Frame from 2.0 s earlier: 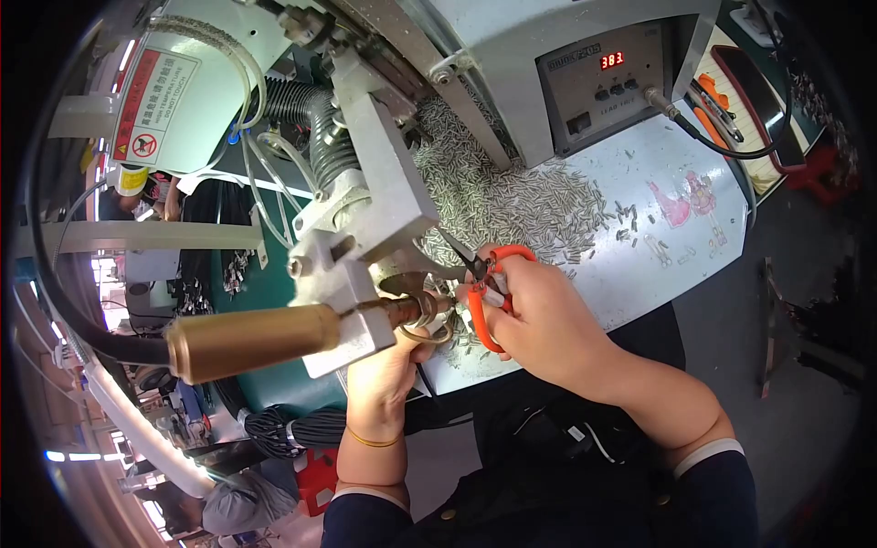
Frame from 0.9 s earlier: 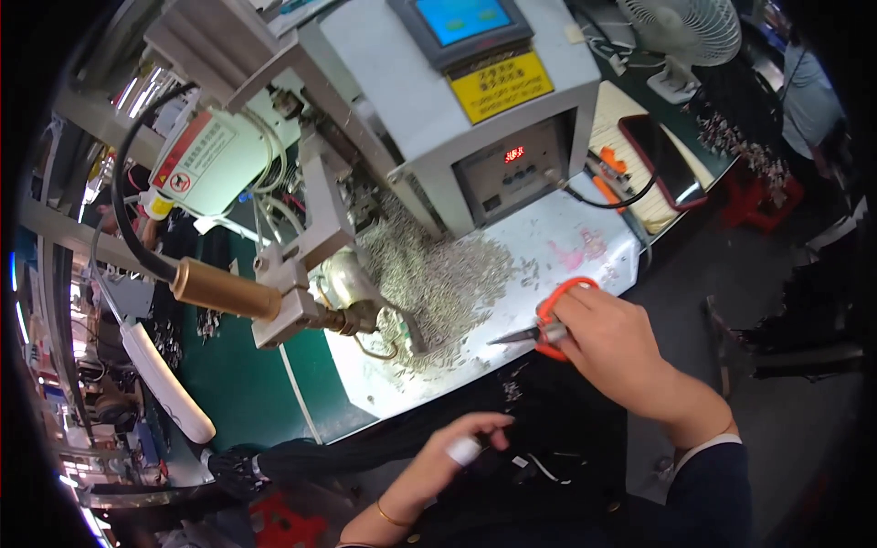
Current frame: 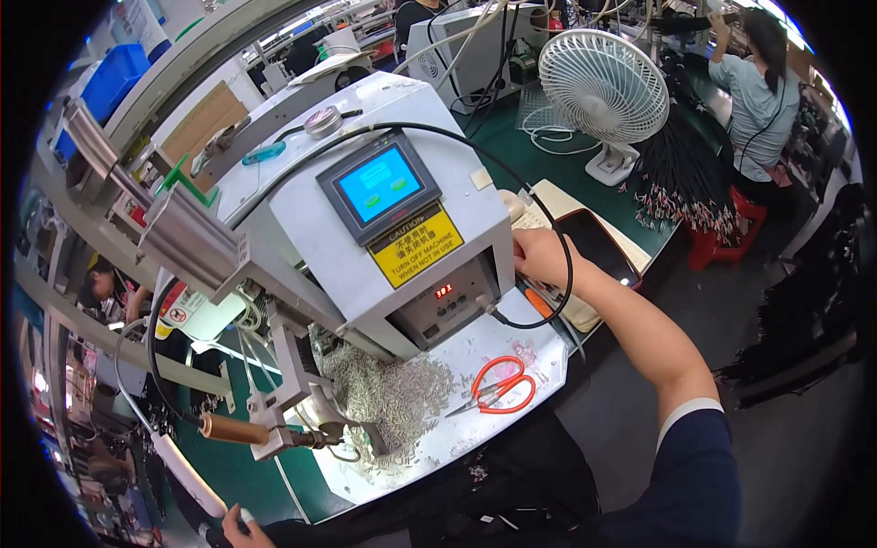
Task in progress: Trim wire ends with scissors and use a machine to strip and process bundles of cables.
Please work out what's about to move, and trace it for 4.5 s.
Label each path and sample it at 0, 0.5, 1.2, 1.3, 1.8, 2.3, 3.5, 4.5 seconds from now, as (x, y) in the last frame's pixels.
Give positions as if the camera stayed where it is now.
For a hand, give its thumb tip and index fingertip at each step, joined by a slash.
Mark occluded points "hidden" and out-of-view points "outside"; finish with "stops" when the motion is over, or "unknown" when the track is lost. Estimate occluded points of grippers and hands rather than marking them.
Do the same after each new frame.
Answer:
black pen: hidden hidden (590, 210) (585, 204) (557, 210) (554, 211) (559, 209) (531, 268)
taped black cable bundle: (295, 534) hidden hidden hidden hidden hidden hidden (317, 536)
left hand: (245, 511)/(235, 507) (234, 520)/(227, 522) (234, 527)/(227, 528) (233, 527)/(227, 528) (231, 526)/(227, 529) (221, 531)/(218, 534) (230, 523)/(229, 525) (231, 526)/(225, 523)
right hand: (515, 259)/(521, 253) (532, 259)/(536, 250) (560, 211)/(553, 215) (544, 213)/(543, 222) (524, 237)/(536, 239) (524, 235)/(533, 243) (529, 230)/(535, 239) (585, 266)/(611, 226)

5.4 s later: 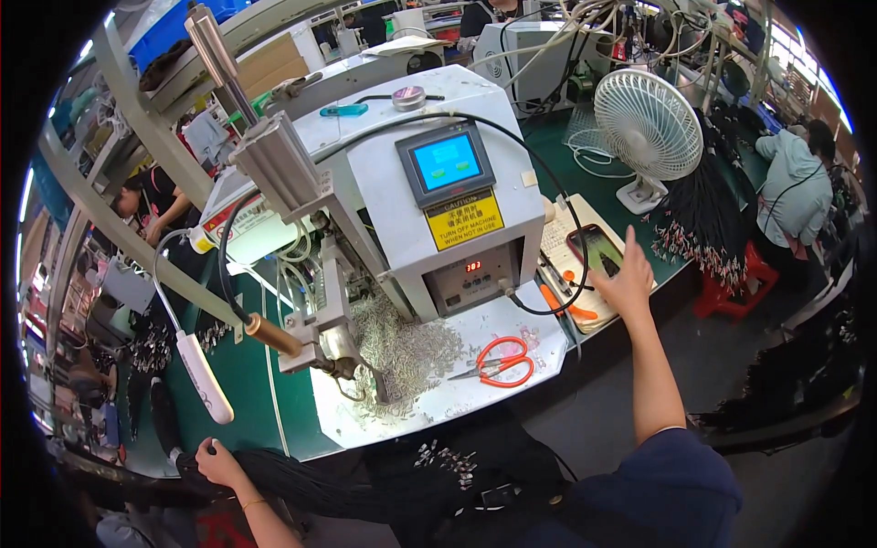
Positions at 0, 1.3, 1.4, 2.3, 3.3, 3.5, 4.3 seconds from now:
taped black cable bundle: (295, 479) (219, 450) (221, 446) (87, 398) (148, 481) (167, 525) hidden
left hand: (212, 442)/(208, 441) (184, 444)/(170, 453) (195, 437)/(174, 447) (139, 424)/(162, 425) (126, 293)/(147, 286) (136, 286)/(177, 262) unknown
right hand: (602, 272)/(633, 229) (279, 478)/(258, 446) (282, 474)/(267, 441) unknown

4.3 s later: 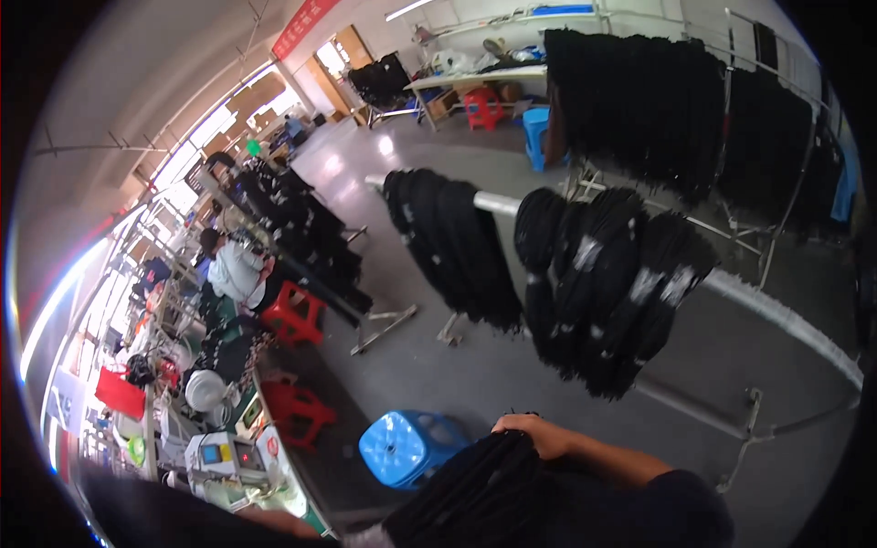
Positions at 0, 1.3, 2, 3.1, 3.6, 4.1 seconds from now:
taped black cable bundle: (445, 500) (586, 238) (586, 238) (586, 238) hidden hidden
taped black cable bundle with metal plugs: (418, 233) (418, 233) (420, 211) (386, 193) (350, 186) (233, 212)
taped black cable bundle with metal plugs: hidden (414, 224) (414, 224) (372, 214) (359, 206) (201, 280)
left hand: (414, 209)/(408, 199) (218, 383)/(185, 374) (348, 238)/(353, 235) (346, 220)/(370, 237) (334, 220)/(356, 229) (157, 266)/(165, 255)
right hand: (509, 465)/(495, 439) (486, 360)/(491, 358) (428, 253)/(442, 246) (418, 203)/(395, 214) (391, 162)/(378, 159) (241, 65)/(226, 77)

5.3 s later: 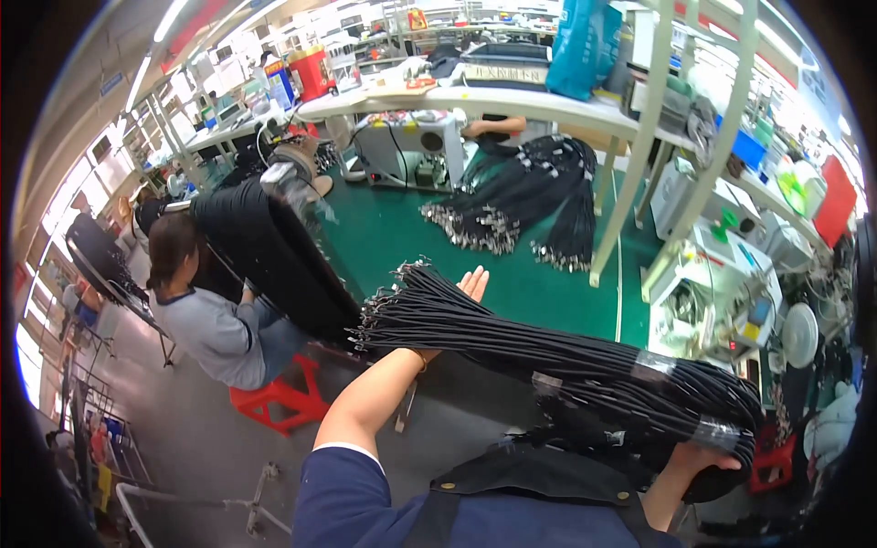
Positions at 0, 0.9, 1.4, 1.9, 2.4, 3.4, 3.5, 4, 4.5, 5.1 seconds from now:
taped black cable bundle with metal plugs: (603, 404) (558, 292) (553, 332) (549, 347) (537, 421) (631, 305) (637, 306) (609, 342) (615, 318) (614, 340)
taped black cable bundle with metal plugs: (562, 349) (444, 248) stops
left hand: (481, 306)/(484, 272) (546, 254)/(556, 247) (550, 261)/(552, 263) (548, 405)/(563, 389) (511, 406)/(516, 388) (634, 253)/(642, 265) (635, 249)/(640, 261) (591, 335)/(585, 325) (591, 335)/(587, 330) (599, 338)/(590, 320)
right hand: (728, 474)/(742, 392) (517, 266)/(508, 267) (520, 421)/(500, 393) (527, 414)/(522, 386) (544, 445)/(546, 418) (620, 300)/(654, 294) (626, 290)/(654, 283) (605, 379)/(614, 378) (710, 403)/(711, 397) (716, 391)/(721, 378)

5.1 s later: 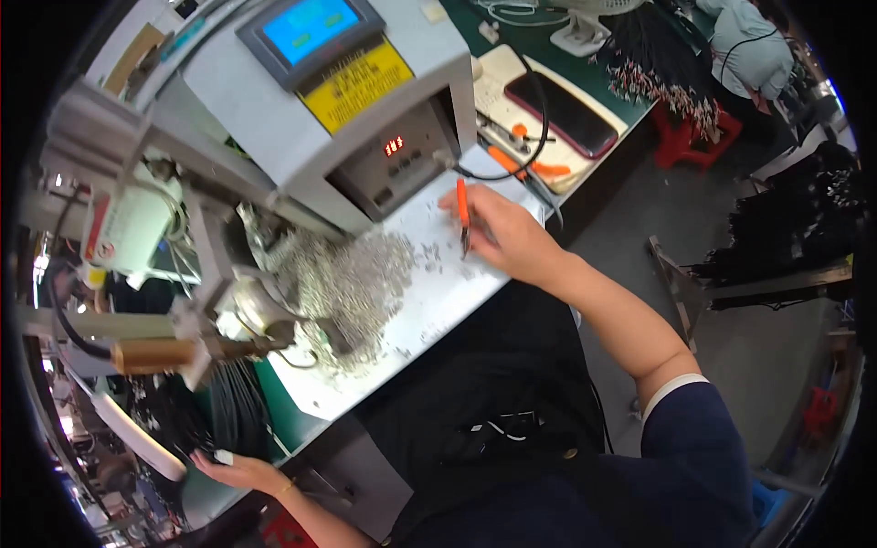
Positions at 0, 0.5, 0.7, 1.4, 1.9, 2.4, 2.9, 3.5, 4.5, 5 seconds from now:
orange-handled scissors: (463, 216) (460, 222) (460, 233) (531, 235) (511, 130) (533, 146) (644, 207) (636, 387) (288, 454) (299, 475)
taped black cable bundle with metal plugs: (236, 411) (231, 405) (229, 406) (230, 400) (237, 436) (237, 436) (237, 436) (237, 436) (246, 442) (224, 436)
right hand: (474, 236)/(453, 210) (456, 228)/(456, 209) (461, 233)/(459, 218) (508, 221)/(506, 212) (513, 135)/(518, 117) (526, 147)/(531, 136) (635, 169)/(620, 163) (702, 351)/(661, 361) (287, 462)/(289, 462) (246, 403)/(244, 405)

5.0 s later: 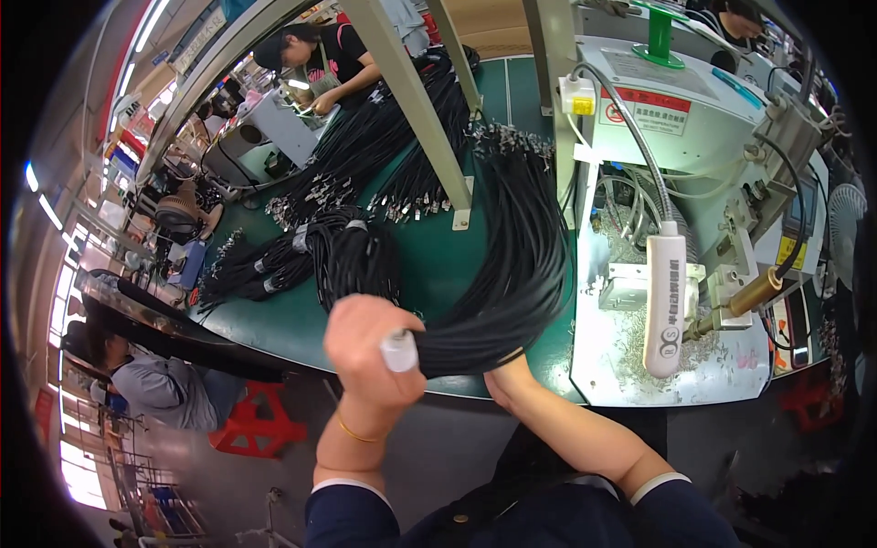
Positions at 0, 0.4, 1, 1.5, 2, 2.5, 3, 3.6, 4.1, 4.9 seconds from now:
orange-handled scissors: (511, 425) (497, 442) (558, 463) (544, 420) (502, 393) (449, 489) (539, 457) (542, 473) (706, 469) (658, 455)
taped black cable bundle with metal plugs: (473, 336) (463, 360) (466, 350) (487, 368) (462, 367) (459, 393) (463, 391) (461, 391) (482, 396) (481, 380)
left hand: (414, 336)/(412, 329) (432, 366)/(428, 369) (525, 363)/(508, 345) (492, 288)/(506, 286) (171, 364)/(171, 342) (380, 440)/(373, 402) (538, 446)/(533, 421) (540, 448)/(539, 429) (579, 500)/(581, 481) (616, 435)/(620, 424)
right hand: (485, 323)/(476, 321) (482, 445)/(477, 462) (538, 461)/(534, 472) (519, 417)/(511, 402) (489, 407)/(479, 381) (445, 507)/(449, 491) (525, 466)/(526, 453) (531, 476)/(534, 469) (687, 475)/(680, 420) (633, 462)/(646, 420)

